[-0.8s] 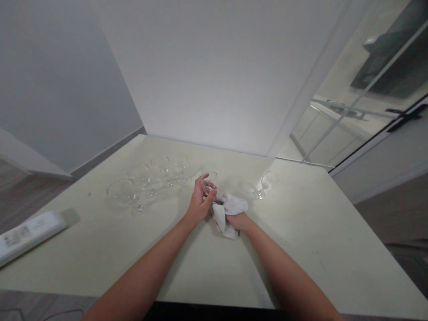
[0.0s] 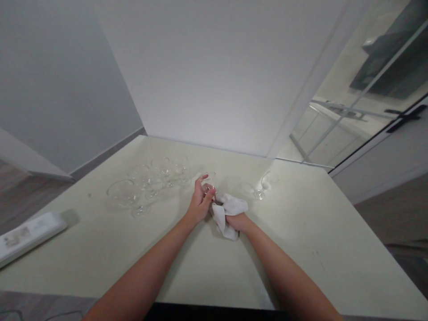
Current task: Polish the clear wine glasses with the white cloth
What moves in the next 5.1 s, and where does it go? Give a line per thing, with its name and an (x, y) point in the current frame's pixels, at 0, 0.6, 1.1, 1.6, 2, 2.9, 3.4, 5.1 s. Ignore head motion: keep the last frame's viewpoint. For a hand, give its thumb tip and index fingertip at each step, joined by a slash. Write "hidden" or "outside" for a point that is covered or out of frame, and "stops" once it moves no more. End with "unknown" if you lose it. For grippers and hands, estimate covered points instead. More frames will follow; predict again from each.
clear wine glass: (211, 189) (210, 190) (210, 190) (209, 191) (208, 190) (200, 184) (192, 179) (177, 183)
left hand: (213, 190)/(209, 177) (210, 187)/(208, 178) (210, 186)/(209, 178) (214, 189)/(208, 182) (217, 193)/(210, 183) (209, 182)/(197, 171) (203, 181)/(187, 172) (195, 184)/(170, 174)
right hand: (217, 208)/(210, 207) (217, 208)/(212, 210) (219, 209)/(216, 211) (219, 206)/(214, 210) (219, 207)/(215, 207) (218, 212)/(216, 216) (218, 212)/(214, 216) (217, 211)/(214, 210)

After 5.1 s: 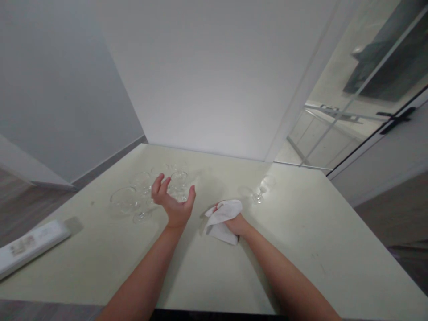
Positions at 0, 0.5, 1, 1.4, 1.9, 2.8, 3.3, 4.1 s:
clear wine glass: (177, 189) (180, 185) (225, 207) (220, 206) (221, 205) (222, 208) (222, 209) (232, 204)
white cloth: (223, 218) (224, 216) (225, 214) (226, 213) (231, 210) (230, 223) (228, 223) (235, 204)
left hand: (194, 189)/(170, 181) (192, 186)/(170, 180) (221, 217)/(227, 197) (218, 212)/(219, 192) (213, 207)/(210, 207) (209, 207)/(201, 215) (206, 202)/(204, 212) (226, 215)/(229, 209)

